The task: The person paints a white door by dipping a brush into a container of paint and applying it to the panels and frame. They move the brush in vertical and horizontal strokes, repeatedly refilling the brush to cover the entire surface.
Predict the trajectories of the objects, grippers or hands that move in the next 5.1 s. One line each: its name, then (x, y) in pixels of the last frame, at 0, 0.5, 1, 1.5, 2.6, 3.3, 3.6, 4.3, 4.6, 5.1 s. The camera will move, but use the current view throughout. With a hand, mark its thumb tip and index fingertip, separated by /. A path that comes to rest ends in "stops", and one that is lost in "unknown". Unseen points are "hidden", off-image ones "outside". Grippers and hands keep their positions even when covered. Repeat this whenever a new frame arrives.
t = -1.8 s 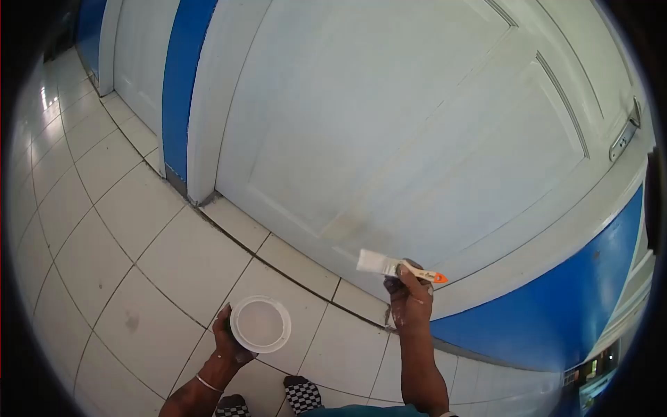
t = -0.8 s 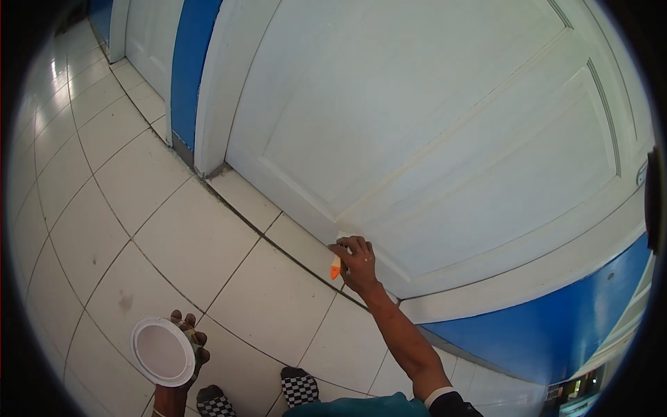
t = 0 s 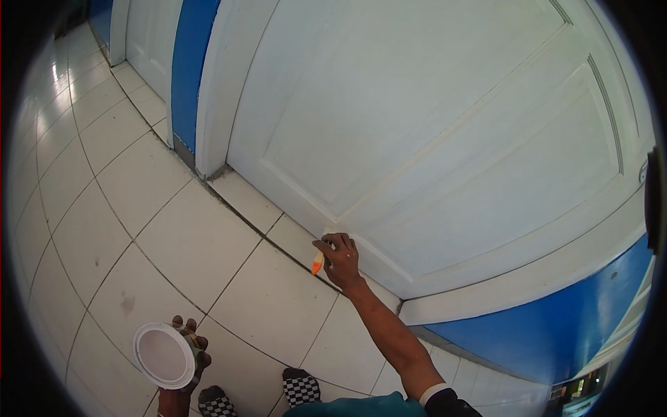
paintbrush with orange-tipped wooden handle: (323, 252) (419, 227) (344, 259) (441, 223) (398, 245) (585, 118) (424, 236) (247, 360) (238, 357) (294, 321)
green paint can with white rim: (167, 355) (164, 356) (166, 355) (166, 355) (150, 322) (151, 326) (165, 346) (233, 347) (235, 346) (230, 334)
left hand: (152, 333)/(176, 318) (150, 334)/(174, 317) (152, 335)/(176, 316) (157, 334)/(178, 316) (148, 322)/(175, 307) (135, 333)/(170, 311) (154, 323)/(181, 311) (193, 326)/(227, 322) (197, 323)/(230, 323) (198, 319)/(221, 318)
right hand: (329, 256)/(317, 243) (409, 223)/(409, 213) (346, 264)/(336, 253) (435, 214)/(438, 210) (391, 245)/(394, 238) (578, 118)/(589, 108) (412, 231)/(418, 222) (240, 368)/(231, 356) (237, 363)/(231, 355) (273, 334)/(284, 323)

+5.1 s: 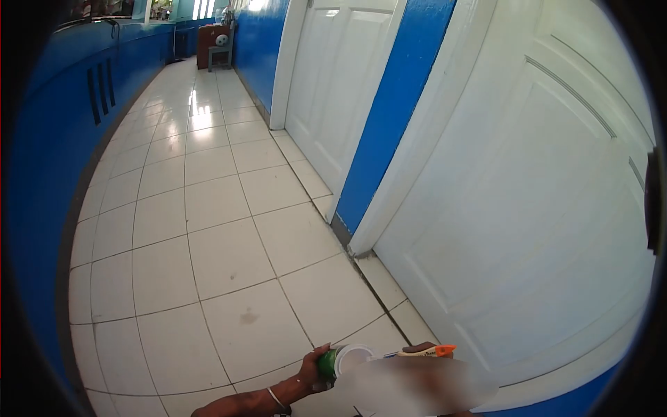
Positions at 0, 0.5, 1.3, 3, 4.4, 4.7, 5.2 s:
paintbrush with orange-tipped wooden handle: (414, 353) (466, 349) (530, 335) (526, 320) (467, 335) (450, 344) (473, 331)
green paint can with white rim: (346, 364) (332, 362) (301, 345) hidden (227, 345) (221, 345) (230, 348)
left hand: (327, 346)/(345, 351) (320, 341)/(342, 340) (298, 333)/(329, 340) (230, 325)/(274, 319) (215, 338)/(249, 325) (217, 336)/(246, 325) (227, 339)/(250, 323)
right hand: (396, 359)/(405, 355) (391, 393)/(389, 388) (526, 333)/(529, 330) (517, 318)/(528, 312) (463, 339)/(463, 330) (446, 349)/(445, 339) (467, 327)/(469, 321)

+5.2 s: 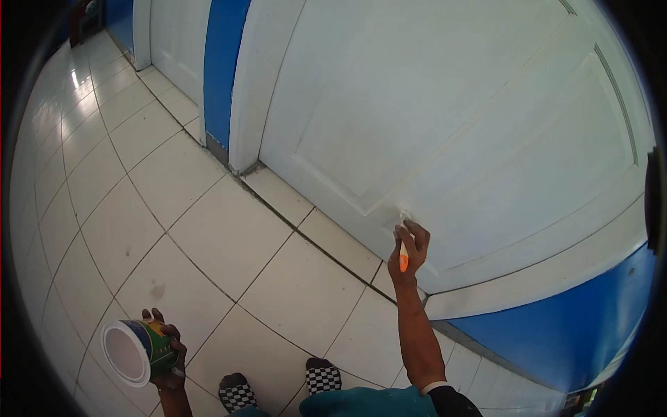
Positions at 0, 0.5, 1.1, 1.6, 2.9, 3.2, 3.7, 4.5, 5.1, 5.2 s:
paintbrush with orange-tipped wooden handle: (403, 240) (359, 247) (384, 230) (346, 250) (354, 252) (343, 238) (349, 247) (261, 176) (265, 180) (270, 174)
left hand: (131, 342)/(143, 309) (137, 336)/(150, 308) (139, 335)/(151, 308) (137, 338)/(151, 310) (136, 338)/(146, 311) (136, 337)/(146, 311) (135, 340)/(145, 315) (132, 342)/(140, 318) (125, 344)/(132, 320) (123, 343)/(132, 318)
right hand: (394, 236)/(394, 229) (358, 257)/(348, 244) (378, 234)/(370, 223) (346, 256)/(336, 247) (355, 249)/(357, 248) (345, 237)/(348, 239) (349, 251)/(351, 251) (263, 175)/(264, 177) (264, 185)/(265, 183) (269, 178)/(270, 176)

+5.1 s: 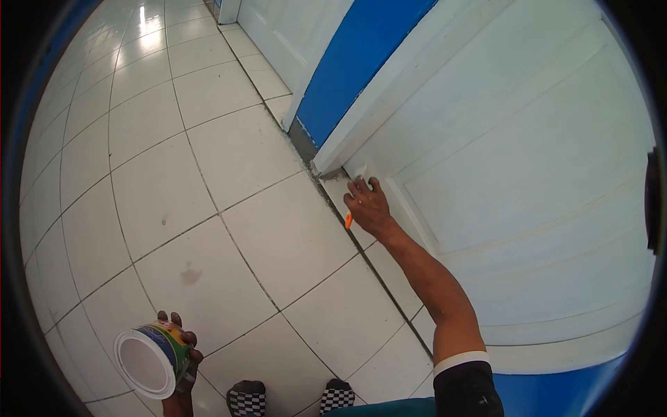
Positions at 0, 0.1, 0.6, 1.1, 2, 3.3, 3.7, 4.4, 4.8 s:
paintbrush with orange-tipped wooden handle: (355, 196) (360, 191) (357, 192) (376, 257) (362, 214) (377, 249) (351, 210) (374, 238) (406, 293)
green paint can with white rim: (152, 360) (153, 361) (155, 362) (157, 365) (164, 362) (160, 359) (154, 358) (154, 358) (167, 359)
left hand: (144, 338)/(159, 311) (143, 339)/(161, 312) (143, 341)/(161, 313) (148, 344)/(164, 316) (157, 339)/(175, 312) (154, 336)/(173, 313) (149, 337)/(167, 313) (151, 340)/(167, 313) (164, 340)/(181, 314)
right hand: (353, 201)/(354, 199) (359, 195)/(360, 192) (356, 195)/(358, 197) (381, 262)/(383, 266) (364, 212)/(366, 216) (370, 253)/(373, 257) (346, 211)/(347, 213) (374, 243)/(376, 243) (406, 300)/(409, 301)

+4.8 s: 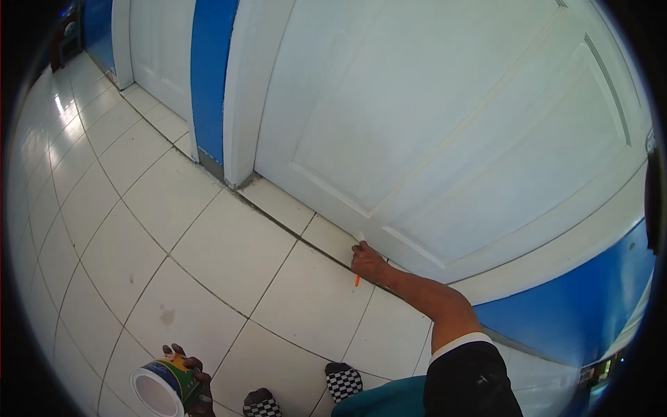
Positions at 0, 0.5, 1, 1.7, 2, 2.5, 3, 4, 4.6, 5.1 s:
paintbrush with orange-tipped wooden handle: (359, 259) (337, 247) (405, 273) (405, 267) (439, 306) (434, 319) (435, 313) (419, 283) (411, 285) (416, 284)
green paint can with white rim: (167, 388) (166, 381) (176, 375) hidden hidden hidden hidden hidden hidden hidden
right hand: (362, 265)/(365, 265) (339, 248)/(345, 251) (407, 277)/(410, 276) (406, 275)/(411, 275) (438, 307)/(440, 308) (425, 318)/(425, 311) (444, 320)/(441, 317) (417, 279)/(417, 277) (406, 284)/(405, 281) (413, 281)/(414, 275)

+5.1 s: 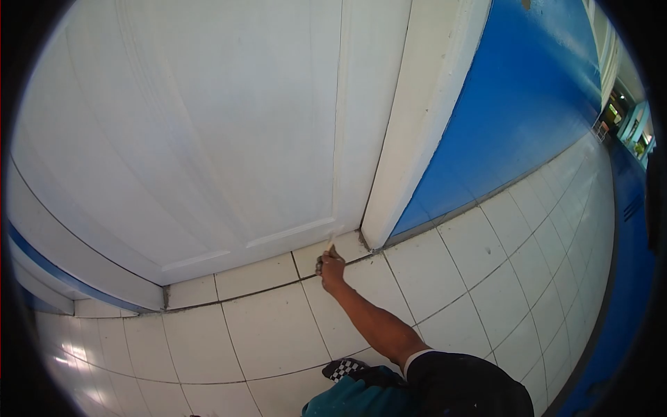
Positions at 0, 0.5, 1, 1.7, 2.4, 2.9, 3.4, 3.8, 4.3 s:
paintbrush with orange-tipped wooden handle: (329, 250) (330, 257) (307, 254) (320, 245) (332, 255) (246, 323) (215, 366) (302, 257) (217, 321)
green paint can with white rim: hidden hidden hidden hidden hidden outside (185, 389) (208, 384) (256, 355)
right hand: (321, 252)/(322, 244) (327, 267)/(330, 255) (295, 260)/(305, 248) (321, 250)/(321, 249) (327, 256)/(333, 254) (257, 326)/(245, 323) (225, 379)/(208, 363) (294, 243)/(300, 249) (219, 339)/(211, 319)

